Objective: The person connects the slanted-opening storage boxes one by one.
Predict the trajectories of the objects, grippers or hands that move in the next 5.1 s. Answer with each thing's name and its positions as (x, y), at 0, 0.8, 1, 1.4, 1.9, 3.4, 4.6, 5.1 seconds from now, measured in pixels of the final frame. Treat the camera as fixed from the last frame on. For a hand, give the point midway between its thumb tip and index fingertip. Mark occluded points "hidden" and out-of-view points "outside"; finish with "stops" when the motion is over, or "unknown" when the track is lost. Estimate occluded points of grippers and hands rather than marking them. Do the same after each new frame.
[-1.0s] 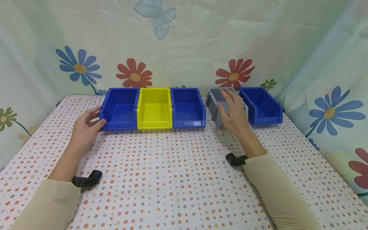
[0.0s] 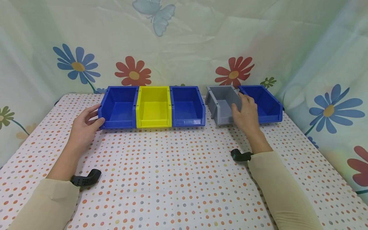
gray plastic storage bin: (226, 104) (225, 104) (225, 101) (228, 96) (227, 93) (221, 97) stops
right hand: (245, 98) (250, 103) (251, 102) (256, 98) (255, 95) (246, 94) (216, 96) (215, 98)

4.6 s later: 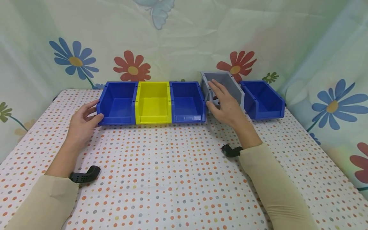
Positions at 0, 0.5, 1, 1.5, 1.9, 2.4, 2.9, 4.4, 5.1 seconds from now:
gray plastic storage bin: (223, 91) (222, 92) (221, 94) (221, 95) (220, 98) (219, 99) stops
right hand: (217, 92) (216, 94) (214, 97) (214, 98) (214, 100) (213, 102) (212, 104) (249, 84) (276, 84)

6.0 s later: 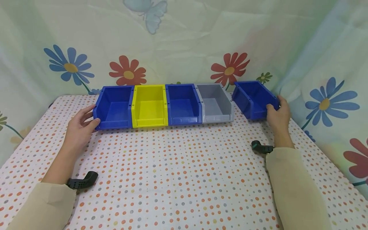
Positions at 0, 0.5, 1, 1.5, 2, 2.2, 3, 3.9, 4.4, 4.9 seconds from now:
blue plastic storage bin: (256, 100) (254, 101) (254, 100) (255, 95) (253, 91) (251, 90) (248, 91) stops
right hand: (285, 99) (283, 101) (283, 100) (286, 97) (283, 94) (282, 92) (280, 91) (278, 92) (279, 87) (268, 84)

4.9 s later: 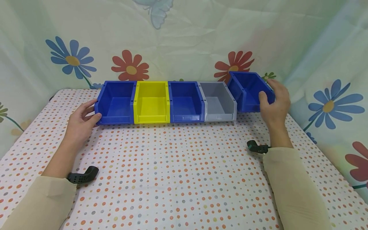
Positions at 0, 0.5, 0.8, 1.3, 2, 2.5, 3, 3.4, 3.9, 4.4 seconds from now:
blue plastic storage bin: (252, 93) (252, 92) (252, 92) (251, 93) (251, 93) (251, 93) (250, 95) (250, 96) (248, 98) (248, 99)
right hand: (272, 85) (256, 88) (250, 91) (248, 93) (244, 96) (243, 96) stops

